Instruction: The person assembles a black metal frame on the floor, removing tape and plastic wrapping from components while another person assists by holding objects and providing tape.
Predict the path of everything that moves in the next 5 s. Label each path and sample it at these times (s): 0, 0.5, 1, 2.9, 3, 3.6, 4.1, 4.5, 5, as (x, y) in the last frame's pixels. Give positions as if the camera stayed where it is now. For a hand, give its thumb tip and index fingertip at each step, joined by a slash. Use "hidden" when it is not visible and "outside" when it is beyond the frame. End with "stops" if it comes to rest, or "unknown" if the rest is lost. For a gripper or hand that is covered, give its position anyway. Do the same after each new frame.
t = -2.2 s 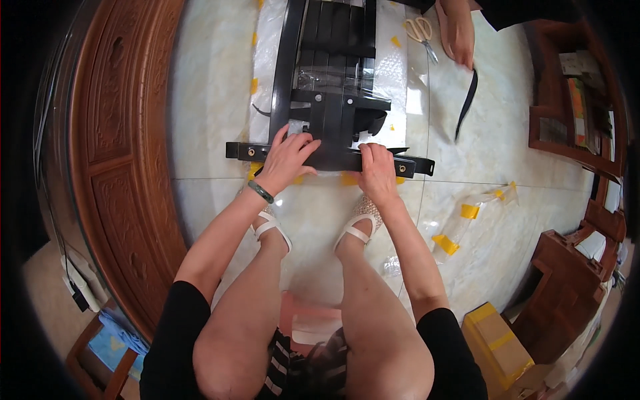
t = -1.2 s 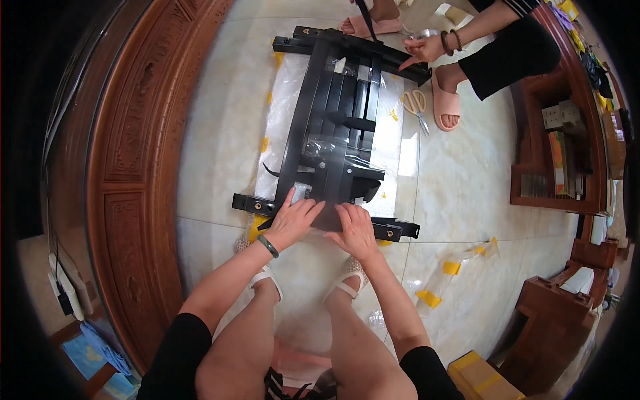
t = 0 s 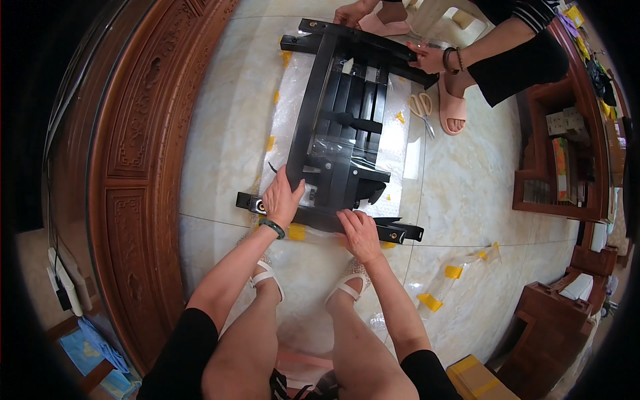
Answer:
long strip of clear tape: hidden hidden hidden hidden hidden hidden hidden (495, 73) (362, 126)
left hand: (303, 181)/(285, 165) (303, 181)/(287, 165) (305, 182)/(286, 166) (271, 166)/(263, 167) (270, 166)/(263, 167) (268, 165)/(263, 165) (266, 171)/(262, 171) (270, 166)/(269, 156) (372, 215)/(387, 219)
right hand: (340, 234)/(342, 212) (339, 234)/(341, 212) (340, 235)/(343, 210) (393, 191)/(396, 190) (393, 191)/(397, 189) unknown

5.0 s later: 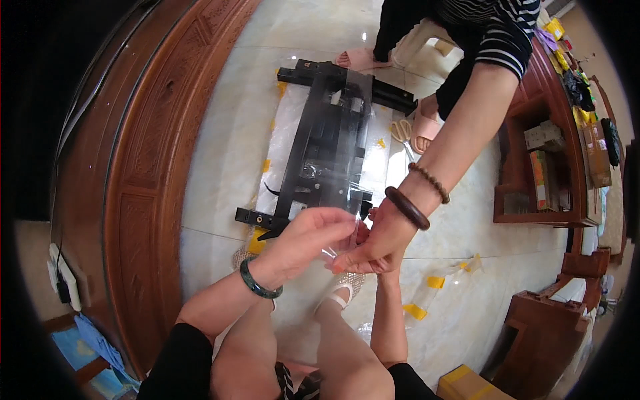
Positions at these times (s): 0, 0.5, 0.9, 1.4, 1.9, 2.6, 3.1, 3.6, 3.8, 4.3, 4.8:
long strip of clear tape: (348, 150) (323, 179) (299, 181) (308, 162) (309, 171) (308, 172) (307, 168) (308, 166) (306, 167) (308, 167) (307, 155)
left hand: (351, 219)/(365, 224) (308, 251)/(315, 248) (287, 247)/(291, 239) (283, 267)/(286, 270) (292, 262)/(295, 266) (293, 252)/(298, 253) (295, 247)/(297, 249) (293, 247)/(296, 248) (293, 248)/(296, 248) (295, 250)/(299, 246) (243, 238)/(247, 238)
right hand: (374, 226)/(378, 215) (313, 255)/(309, 240) (289, 230)/(288, 228) (287, 245)/(288, 253) (302, 243)/(301, 247) (309, 239)/(306, 219) (309, 240)/(305, 221) (296, 246)/(305, 218) (296, 246)/(305, 218) (301, 233)/(302, 215) (299, 240)/(305, 214)

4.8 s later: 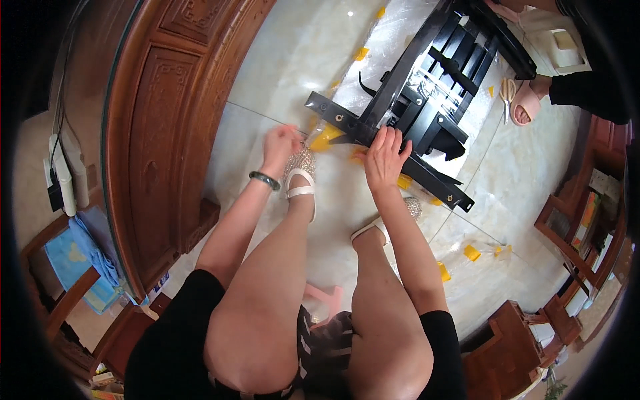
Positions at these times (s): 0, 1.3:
left hand: (300, 130)/(304, 132) (353, 52)/(354, 70)
right hand: (366, 153)/(387, 127) (366, 153)/(373, 140)

